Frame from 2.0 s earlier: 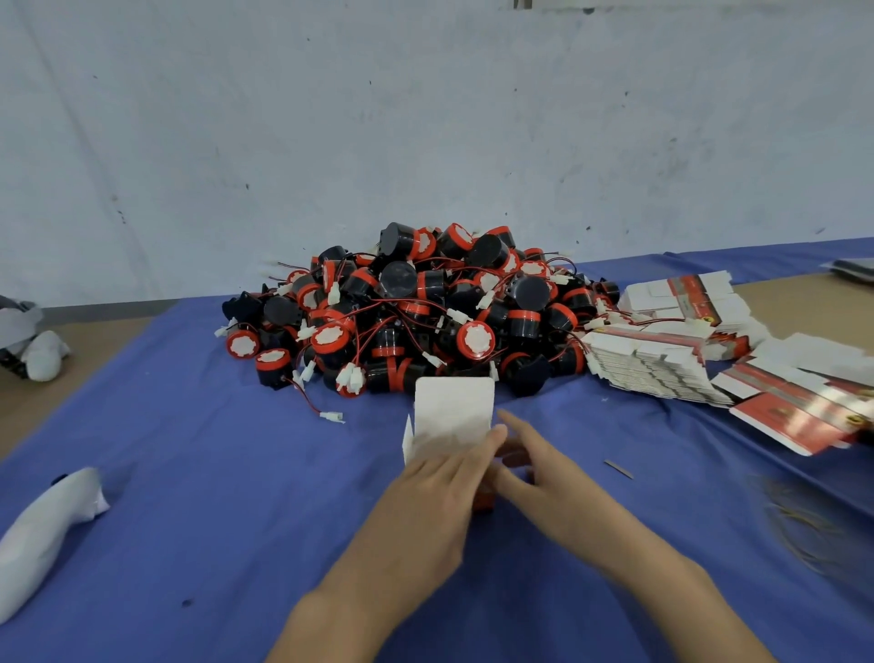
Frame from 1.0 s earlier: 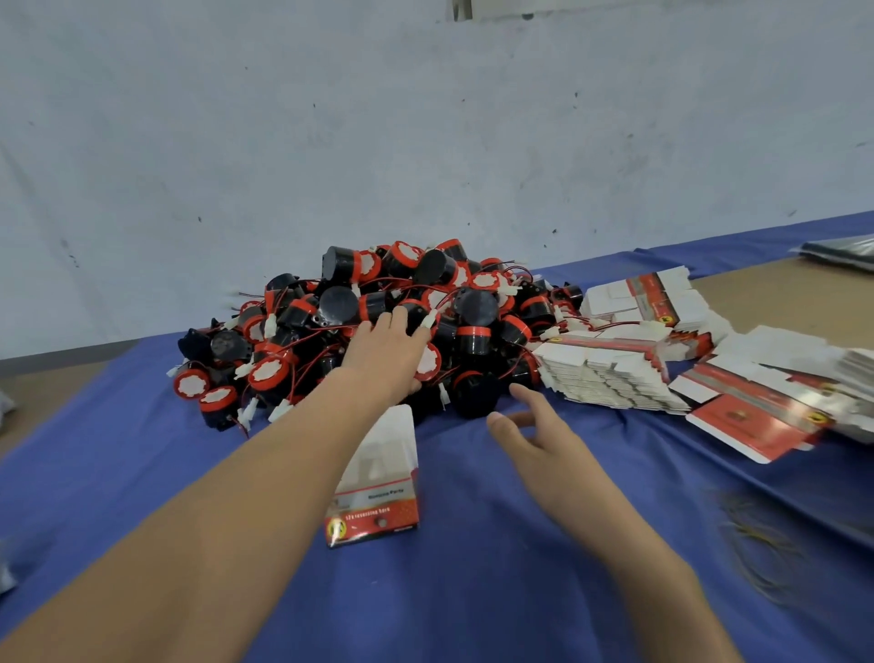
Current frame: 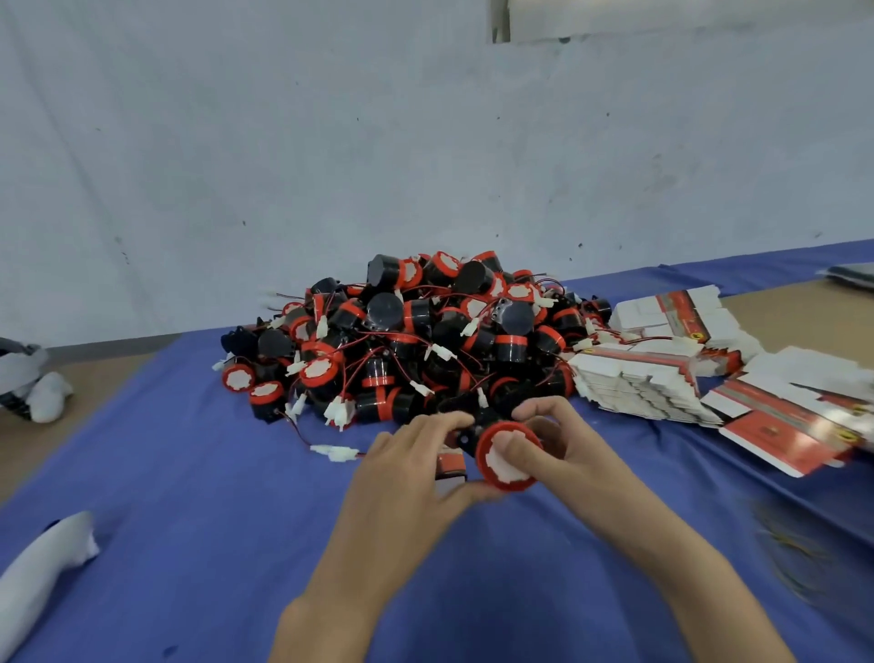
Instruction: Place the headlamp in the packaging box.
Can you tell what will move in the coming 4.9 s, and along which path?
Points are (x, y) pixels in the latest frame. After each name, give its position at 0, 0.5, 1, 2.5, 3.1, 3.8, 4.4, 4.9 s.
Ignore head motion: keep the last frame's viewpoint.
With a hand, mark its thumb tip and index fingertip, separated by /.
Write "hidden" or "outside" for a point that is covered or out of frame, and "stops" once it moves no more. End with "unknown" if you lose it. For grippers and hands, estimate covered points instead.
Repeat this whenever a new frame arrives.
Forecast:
red and white packaging box: (449, 469) (449, 469) (449, 469) (430, 495) (428, 479) (448, 495) (448, 500) (447, 502)
black and red headlamp: (504, 451) (487, 489) (472, 454) (409, 433) (433, 488) (447, 499) stops
left hand: (517, 502)/(482, 418) (457, 509)/(468, 444) (436, 455)/(457, 429) (382, 429)/(390, 416) (403, 482)/(400, 474) (441, 555)/(440, 496) (395, 521)/(400, 491) (396, 498)/(414, 478)
right hand: (506, 440)/(502, 409) (474, 478)/(471, 437) (482, 456)/(493, 423) (429, 507)/(445, 436) (442, 527)/(440, 458) (461, 485)/(457, 470) (458, 481)/(464, 477) (457, 480)/(464, 477)

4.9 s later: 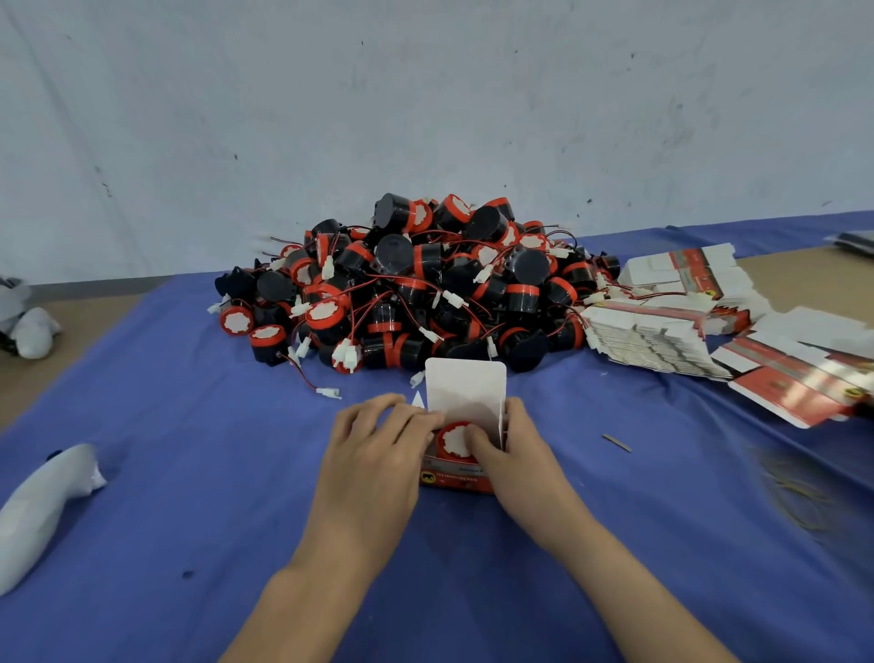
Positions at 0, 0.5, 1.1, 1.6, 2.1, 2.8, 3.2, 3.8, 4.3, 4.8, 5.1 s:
red and white packaging box: (462, 443) (460, 444) (461, 445) (461, 419) (438, 434) (466, 411) (471, 427) (475, 429) (470, 435) stops
black and red headlamp: (457, 442) (454, 442) (456, 442) (462, 427) (444, 434) (469, 423) (467, 431) (472, 430) (465, 433) stops
left hand: (411, 437)/(429, 418) (416, 449)/(419, 440) (438, 458)/(430, 454) (426, 442)/(425, 438) (415, 458)/(431, 426) (418, 444)/(416, 427) (413, 435)/(411, 422) (451, 415)/(452, 399) (406, 446)/(435, 433) (402, 477)/(440, 432) (415, 476)/(440, 422)
right hand: (471, 423)/(478, 420) (468, 422)/(477, 422) (466, 425)/(475, 422) (473, 410)/(479, 404) (458, 443)/(451, 397) (484, 413)/(483, 384) (481, 414)/(483, 408) (473, 418)/(482, 415) (498, 406)/(488, 426) (500, 429)/(488, 423) (498, 433)/(477, 416)

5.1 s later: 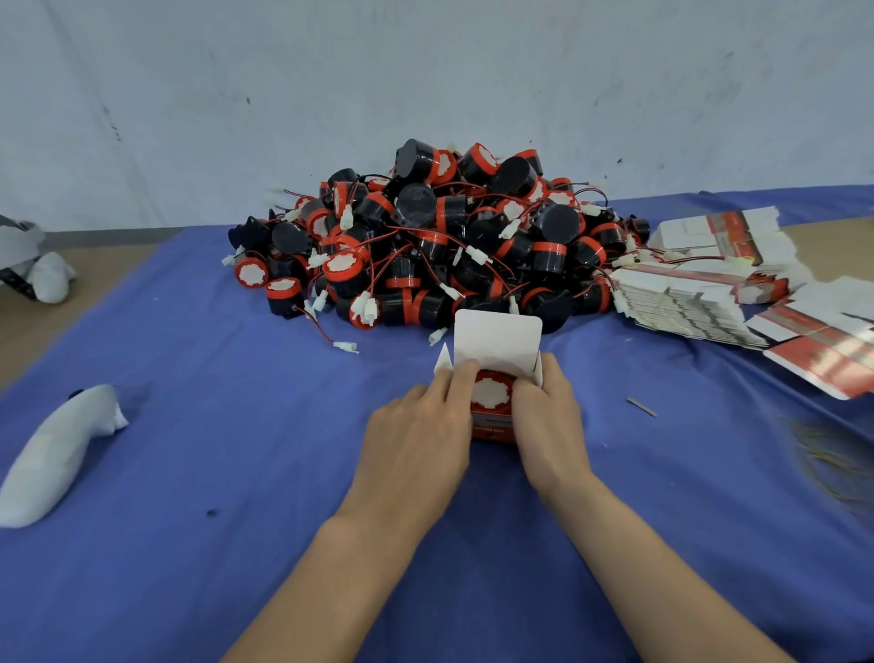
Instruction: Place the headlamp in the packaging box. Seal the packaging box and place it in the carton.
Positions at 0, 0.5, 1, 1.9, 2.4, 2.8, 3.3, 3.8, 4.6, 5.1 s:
red and white packaging box: (493, 394) (496, 381) (500, 371) (499, 415) (500, 423) (498, 426) (498, 424) (496, 431) stops
black and red headlamp: (490, 392) (504, 392) (502, 399) (498, 412) (498, 412) hidden hidden hidden hidden hidden
left hand: (436, 430)/(463, 377) (486, 382)/(478, 390) (485, 379)/(475, 398) (444, 375)/(460, 365) (453, 386)/(476, 383) (463, 399)/(483, 395) (489, 438)/(491, 392) (479, 405)/(497, 382) (467, 414)/(480, 414) (486, 435)/(503, 412)
right hand: (522, 391)/(501, 373) (520, 394)/(512, 387) (503, 384)/(504, 384) (531, 369)/(518, 345) (528, 384)/(510, 384) (517, 414)/(501, 400) (507, 440)/(492, 413) (507, 412)/(492, 396) (523, 428)/(485, 396) (513, 446)/(483, 400)

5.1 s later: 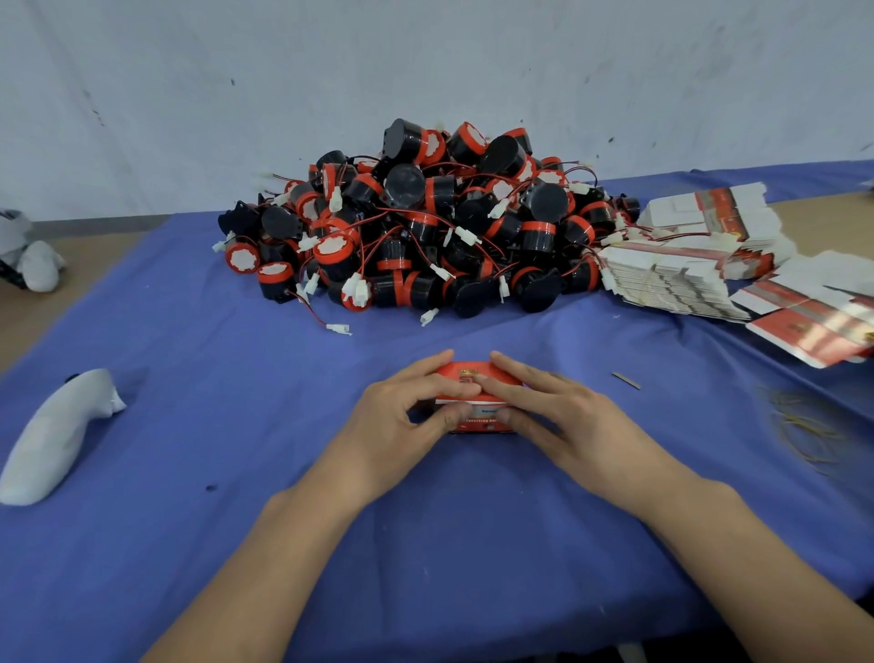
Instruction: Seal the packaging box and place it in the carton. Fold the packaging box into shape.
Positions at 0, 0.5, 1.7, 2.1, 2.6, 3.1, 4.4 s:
red and white packaging box: (477, 398) (489, 373) hidden hidden hidden hidden hidden
red and white packaging box: (813, 313) (813, 313) (813, 313) (813, 313) (813, 313) (827, 306) (496, 335)
left hand: (474, 407)/(490, 384) (475, 350)/(488, 340) unknown
right hand: (501, 418)/(472, 375) (507, 354)/(487, 348) outside (728, 367)/(687, 345) (744, 339)/(778, 287) (792, 335)/(790, 314) (528, 310)/(552, 273)

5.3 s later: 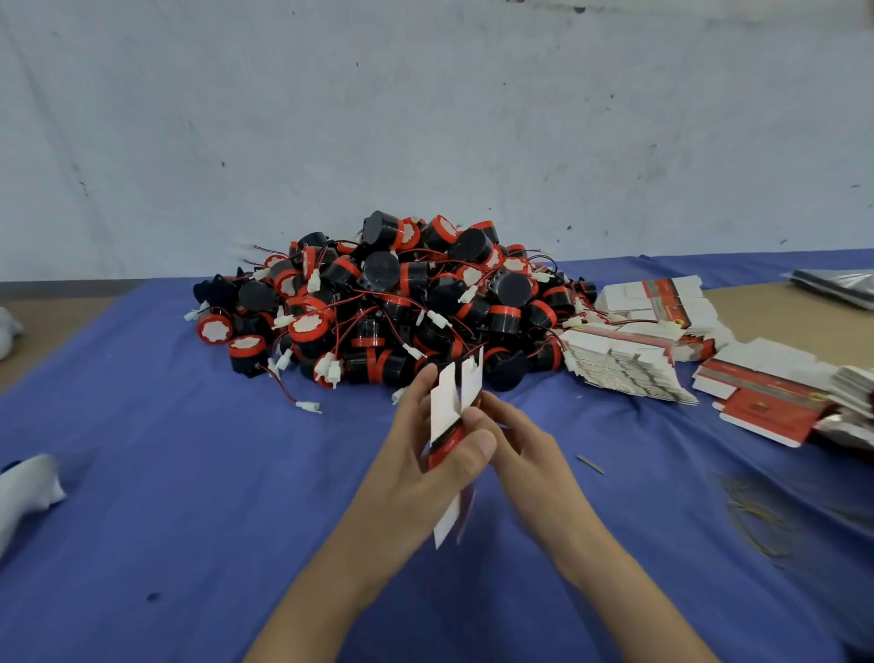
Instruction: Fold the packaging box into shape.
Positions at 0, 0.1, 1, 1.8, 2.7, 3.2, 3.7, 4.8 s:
red and white packaging box: (455, 437) (455, 439) (453, 447) (466, 463) (486, 461) (475, 453) (445, 432) (456, 451)
left hand: (485, 445)/(451, 365) (485, 445)/(454, 370) (484, 428)/(458, 375) (450, 439)/(460, 420) (473, 418)/(485, 411) (473, 420)/(477, 400) (459, 412)/(476, 407) (365, 376)/(374, 357)
right hand: (464, 407)/(446, 390) (470, 403)/(444, 390) (489, 411)/(449, 394) (465, 441)/(456, 384) (486, 440)/(474, 404) (456, 459)/(470, 384) (482, 444)/(481, 373) (517, 401)/(523, 361)

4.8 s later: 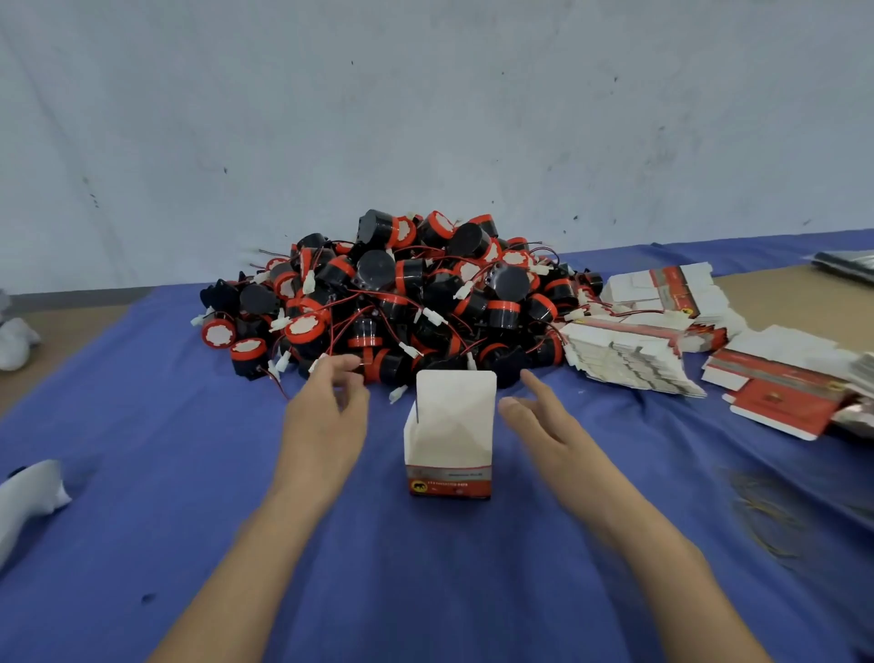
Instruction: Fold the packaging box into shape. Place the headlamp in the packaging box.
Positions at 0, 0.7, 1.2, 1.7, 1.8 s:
black and red headlamp: hidden (395, 328) (364, 148) (542, 374) (524, 382)
left hand: (356, 374)/(365, 356) (426, 370)/(414, 339) (397, 175)/(361, 87) (552, 436)/(550, 344) (504, 433)/(531, 353)
right hand: (505, 397)/(518, 355) (564, 384)/(578, 344) (595, 353)/(594, 316) (550, 344)/(509, 316) (533, 357)/(493, 324)

